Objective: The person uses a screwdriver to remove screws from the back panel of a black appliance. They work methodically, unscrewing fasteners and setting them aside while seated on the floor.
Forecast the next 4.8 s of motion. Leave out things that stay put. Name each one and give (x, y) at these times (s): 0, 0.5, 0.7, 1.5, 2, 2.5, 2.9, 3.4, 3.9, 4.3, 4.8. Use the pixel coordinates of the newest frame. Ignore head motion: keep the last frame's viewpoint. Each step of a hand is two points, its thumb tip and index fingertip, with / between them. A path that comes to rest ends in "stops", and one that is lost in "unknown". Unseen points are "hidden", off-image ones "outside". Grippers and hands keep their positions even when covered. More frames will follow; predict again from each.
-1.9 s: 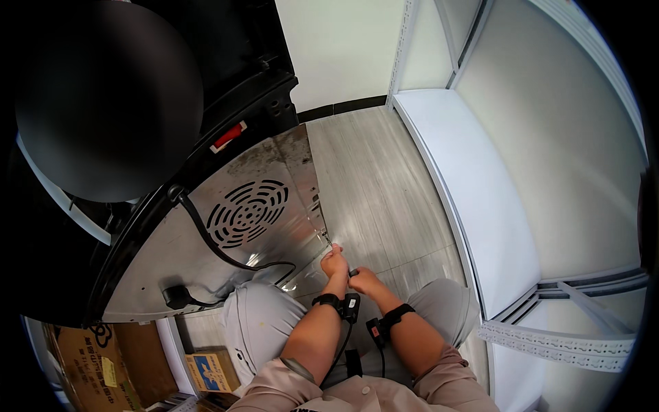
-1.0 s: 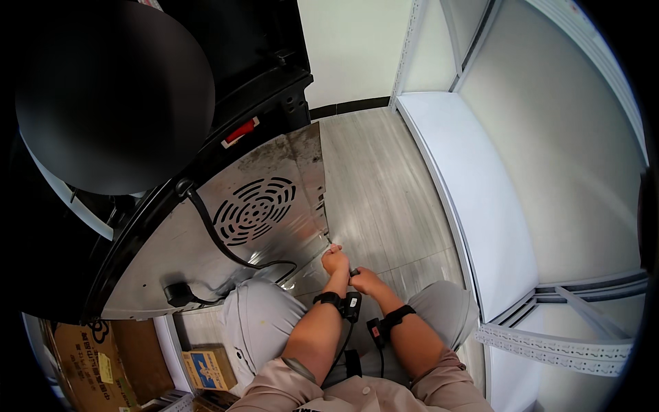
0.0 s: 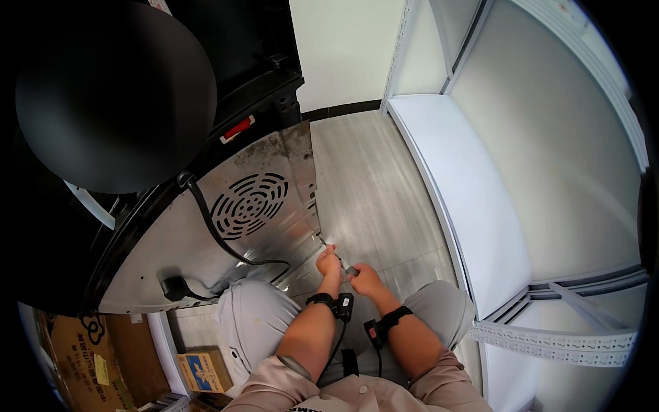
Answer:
left hand: (329, 244)/(337, 247) (337, 247)/(347, 257) (337, 248)/(348, 255) (347, 255)/(355, 265) (346, 255)/(348, 270) (346, 253)/(348, 268) (349, 253)/(348, 271) (323, 246)/(325, 249) (319, 237)/(322, 241) (318, 238)/(320, 241) (320, 248)/(325, 255)
right hand: (349, 277)/(354, 271) (351, 270)/(358, 267) (367, 265)/(362, 274) (366, 269)/(361, 279) (362, 271)/(356, 280) (367, 269)/(363, 276) (367, 271)/(362, 277) (362, 271)/(358, 275) (364, 273)/(361, 274) (363, 273)/(361, 274) (375, 278)/(371, 282)

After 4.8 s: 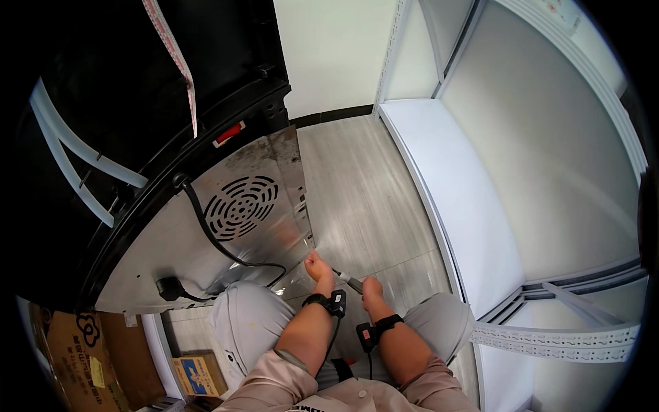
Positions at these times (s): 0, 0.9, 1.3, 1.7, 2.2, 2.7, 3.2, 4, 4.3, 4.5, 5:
gray-handled screwdriver: (343, 276) (359, 260) (378, 228) (364, 257) (344, 321) (370, 345) (372, 334) (383, 323) (386, 310) (386, 310) (381, 308)
small metal screws: hidden hidden (346, 235) (314, 277) (291, 328) (302, 348) (295, 340) hidden hidden hidden hidden
left hand: (312, 251)/(317, 258) (322, 241)/(326, 241) (337, 221)/(341, 226) (309, 249)/(307, 270) (283, 303)/(290, 315) (297, 327)/(309, 339) (290, 322)/(298, 318) (297, 298)/(303, 323) (286, 290)/(300, 307) (286, 291)/(303, 305) (290, 295)/(308, 299)
right hand: (367, 280)/(363, 284) (385, 267)/(380, 271) (408, 247)/(405, 247) (410, 269)/(400, 266) (415, 315)/(409, 302) (422, 337)/(416, 327) (426, 326)/(419, 317) (442, 316)/(431, 305) (445, 307)/(433, 297) (443, 306)/(432, 296) (432, 312)/(433, 298)

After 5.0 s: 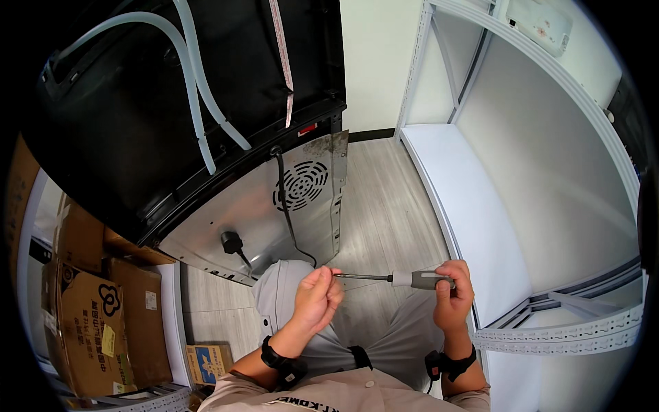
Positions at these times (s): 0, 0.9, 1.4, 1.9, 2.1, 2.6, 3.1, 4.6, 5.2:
gray-handled screwdriver: (397, 278) (382, 288) (382, 287) (382, 286) (377, 284) (386, 265) (387, 219) (352, 254) (327, 269)
left hand: (324, 268)/(337, 273) (302, 275)/(320, 275) (301, 277)/(318, 273) (307, 271)/(320, 269) (306, 264)/(321, 263) (335, 210)/(352, 209) (339, 166)/(353, 161) (318, 191)/(329, 195) (310, 201)/(318, 205)
right hand: (439, 280)/(439, 271) (425, 290)/(423, 283) (429, 288)/(422, 282) (427, 288)/(422, 281) (420, 286)/(415, 282) (405, 302)/(408, 275) (407, 265)/(414, 232) (389, 292)/(380, 267) (338, 180)/(345, 178)

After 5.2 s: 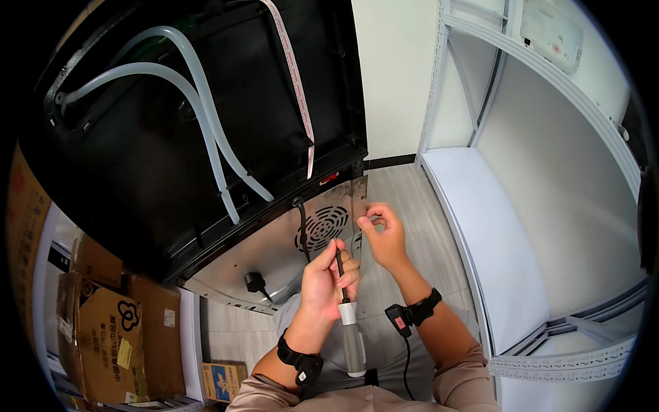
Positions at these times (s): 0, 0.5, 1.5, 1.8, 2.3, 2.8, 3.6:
gray-handled screwdriver: (346, 307) (343, 295) (379, 280) (390, 268) (394, 260) (394, 260) (401, 245)
left hand: (331, 240)/(339, 246) (320, 229)/(330, 234) (350, 216)/(361, 220) (358, 207)/(371, 207) (354, 202)/(368, 200) (353, 202)/(367, 198) (352, 198)/(367, 194)
right hand: (360, 217)/(366, 215) (358, 212)/(363, 209) (379, 305)/(381, 268) (394, 300)/(399, 263) (402, 293)/(407, 258) (404, 291)/(410, 255) (427, 286)/(427, 256)

